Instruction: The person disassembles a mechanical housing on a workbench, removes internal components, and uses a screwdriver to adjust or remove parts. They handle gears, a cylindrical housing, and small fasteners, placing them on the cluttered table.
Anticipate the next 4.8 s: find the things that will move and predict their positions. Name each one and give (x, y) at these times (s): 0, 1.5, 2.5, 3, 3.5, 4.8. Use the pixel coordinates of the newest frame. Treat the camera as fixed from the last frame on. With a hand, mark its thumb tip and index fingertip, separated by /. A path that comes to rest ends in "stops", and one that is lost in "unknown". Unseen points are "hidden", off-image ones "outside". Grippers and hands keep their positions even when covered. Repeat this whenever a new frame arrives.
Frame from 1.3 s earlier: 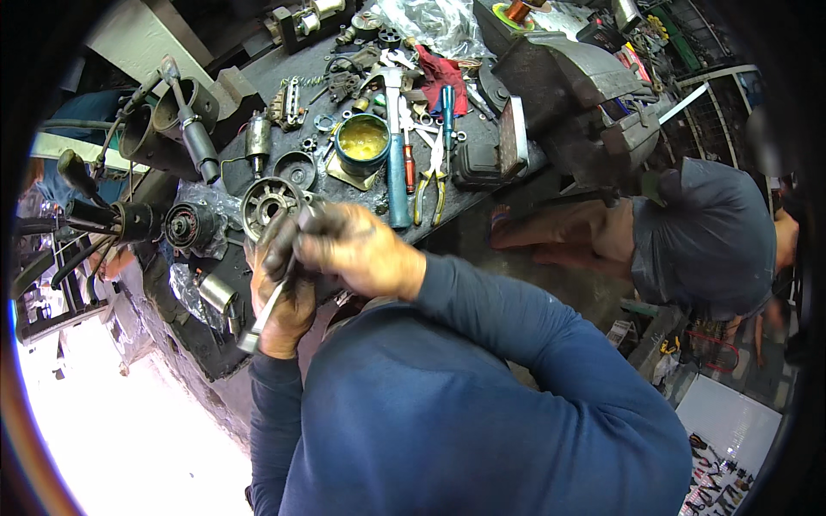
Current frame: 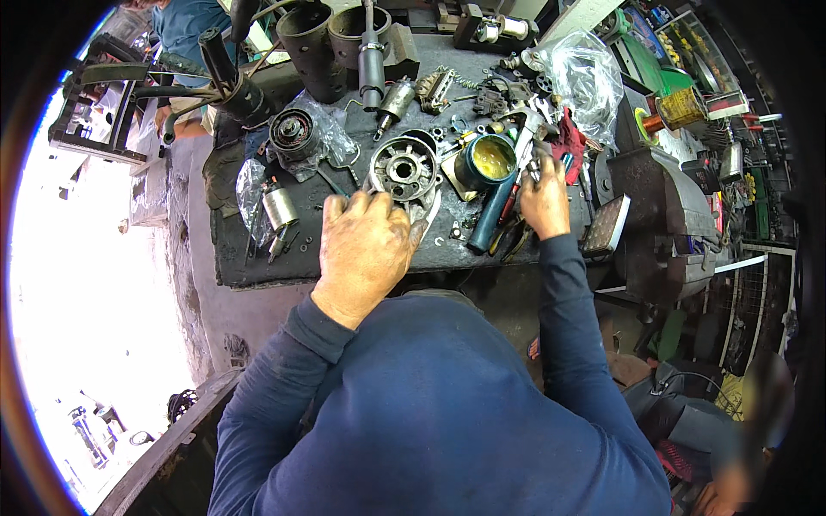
cast metal starter housing: (407, 206) (401, 209) (403, 208) (408, 210) (405, 209) (389, 215)
T-handle socket wrench: (536, 168) (542, 207) stops
left hand: (415, 234)/(396, 220) (411, 234)/(393, 224) (420, 233)/(389, 222) (427, 237)/(396, 219) (414, 234)/(386, 223) (354, 263)/(337, 242)
right hand: (526, 173)/(539, 151) (486, 230)/(488, 214) (483, 241)/(484, 226) (482, 240)/(485, 224) (460, 240)/(462, 223) (410, 240)/(411, 219)

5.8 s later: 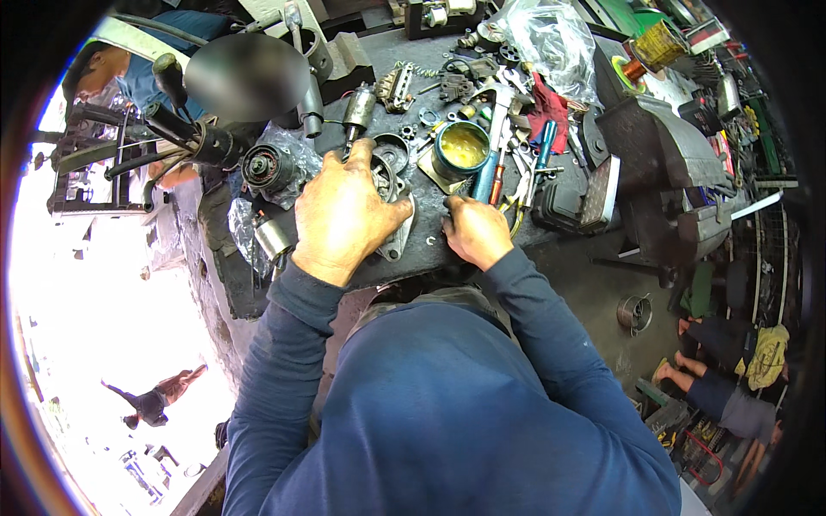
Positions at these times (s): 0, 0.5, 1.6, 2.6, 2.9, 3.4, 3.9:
round perforated metal cover plate: (373, 178) (366, 163) (238, 287) stops
cast metal starter housing: (391, 219) (391, 219) (373, 221) (392, 205) stops
small toothed steel gear: hidden hidden (382, 208) hidden hidden hidden (366, 201)
left hand: (400, 204)/(362, 145) (393, 179)/(359, 144) (331, 280)/(331, 238) (393, 227)/(384, 191) (401, 227)/(380, 209) (400, 227)/(382, 208) (387, 204)/(348, 168)
right hand: (447, 222)/(453, 211) (462, 227)/(469, 214) (419, 231)/(427, 215) (431, 227)/(436, 179) (426, 216)/(430, 175) (414, 210)/(428, 175) (435, 202)/(446, 177)

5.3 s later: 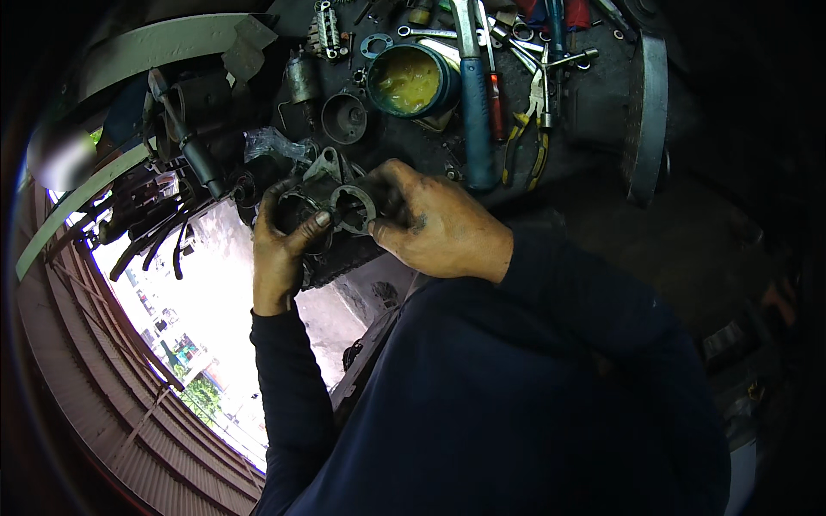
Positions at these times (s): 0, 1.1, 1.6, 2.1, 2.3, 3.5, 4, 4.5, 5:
cast metal starter housing: (327, 200) (328, 201) (326, 202) (324, 202) (325, 201) (323, 208) (315, 209) stops
small toothed steel gear: hidden hidden hidden hidden hidden (325, 202) (324, 204) (332, 196) (336, 189)
left hand: (327, 216)/(300, 182) (327, 215)/(300, 182) (328, 215)/(301, 181) (331, 214)/(303, 177) (334, 213)/(305, 180) (354, 203)/(308, 174) (356, 206)/(303, 174) (360, 201)/(307, 168) (360, 198)/(302, 166)
right hand: (378, 229)/(376, 192) (374, 228)/(378, 193) (368, 213)/(380, 158) (363, 206)/(367, 154) (364, 205)/(372, 159) (373, 270)/(395, 210) (385, 227)/(393, 212) (375, 203)/(381, 190) (391, 198)/(391, 182)

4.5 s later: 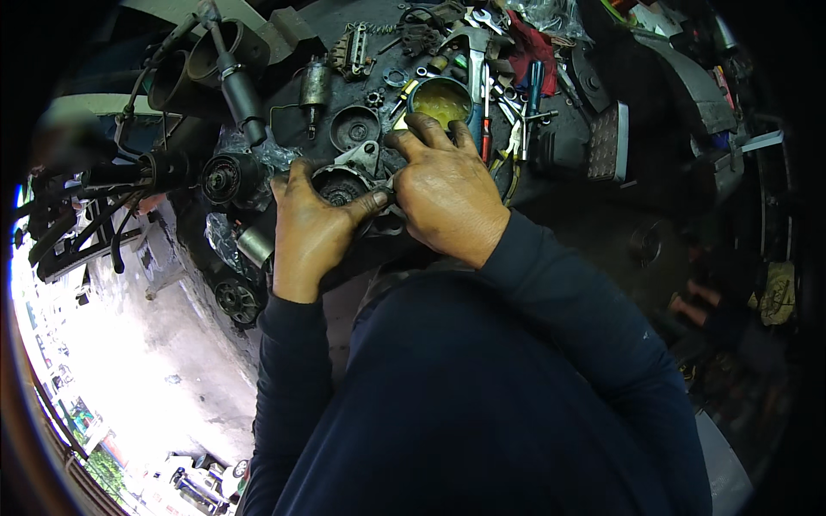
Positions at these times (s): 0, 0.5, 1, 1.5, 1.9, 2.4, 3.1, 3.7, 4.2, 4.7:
cast metal starter housing: (360, 187) (360, 188) (361, 189) (360, 190) (361, 192) (366, 199) (366, 199) (346, 207) (343, 203) (354, 195)
small dark plug: hidden hidden hidden hidden hidden (376, 206) hidden hidden hidden (422, 215)
left hand: (380, 199)/(317, 164) (383, 195)/(314, 160) (385, 196)/(315, 159) (388, 200)/(320, 158) (384, 207)/(356, 198) (375, 222)/(356, 207) (425, 231)/(422, 217) (413, 233)/(411, 216) (416, 239)/(417, 222) (419, 245)/(419, 230)
right hand: (402, 199)/(406, 189) (412, 198)/(412, 186) (412, 196)/(414, 188) (415, 201)/(420, 190) (404, 212)/(404, 188) (407, 229)/(389, 205) (472, 219)/(468, 209) (400, 177)/(367, 176) (393, 182)/(365, 181) (443, 213)/(450, 203)

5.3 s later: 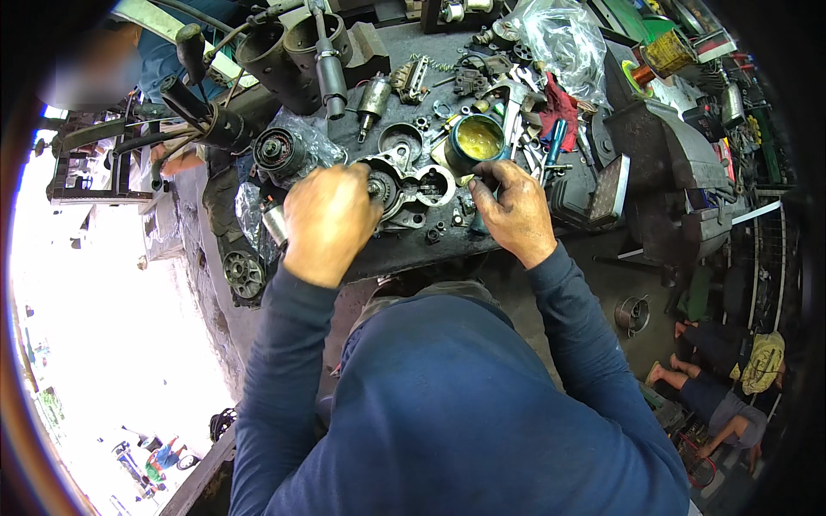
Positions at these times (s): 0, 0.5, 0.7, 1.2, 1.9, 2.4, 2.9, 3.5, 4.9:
small toothed steel gear: (377, 188) (379, 187) (374, 183) (392, 266) (389, 252) stops
forked metal shift lever: (430, 188) (430, 188) (430, 188) (430, 188) hidden hidden hidden (408, 187) (407, 183)
left hand: (369, 204)/(358, 179) (371, 201)/(355, 183) (368, 201)/(352, 173) (391, 278)/(383, 253) (364, 207)/(353, 181) (373, 196)/(371, 178) (374, 194)/(369, 180) (366, 188)/(359, 176) (369, 189)/(361, 179)
right hand: (475, 187)/(480, 175) (470, 213)/(473, 203) (473, 212)/(475, 203) (481, 210)/(484, 202) (470, 106)/(412, 134) (406, 110)/(405, 108) (412, 119)/(406, 103) (416, 182)/(405, 139) (417, 186)/(402, 166)

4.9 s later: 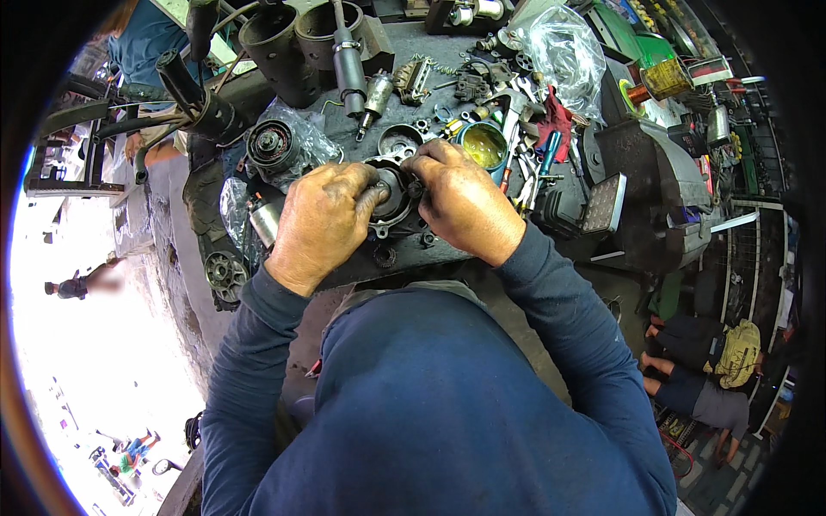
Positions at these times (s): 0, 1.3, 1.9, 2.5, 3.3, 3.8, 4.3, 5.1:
cast metal starter housing: (398, 193) (399, 195) (400, 198) (411, 198) (416, 204) stops
forked metal shift lever: (416, 188) (416, 194) (422, 197) (420, 187) (417, 173) (398, 168) (394, 174) (379, 190)
left hand: (380, 194)/(371, 182) (380, 196)/(376, 182) (409, 233)/(361, 155) (408, 230)/(373, 159) (410, 187)/(408, 163) (394, 175)/(396, 156) (386, 179)/(390, 161) (377, 193)/(380, 175)
right hand: (427, 192)/(412, 171) (423, 208)/(425, 189) (432, 205)/(431, 192) (428, 156)/(424, 141) (431, 188)/(442, 162) (421, 169)/(416, 168) (419, 166)/(409, 158) (408, 198)/(408, 180)

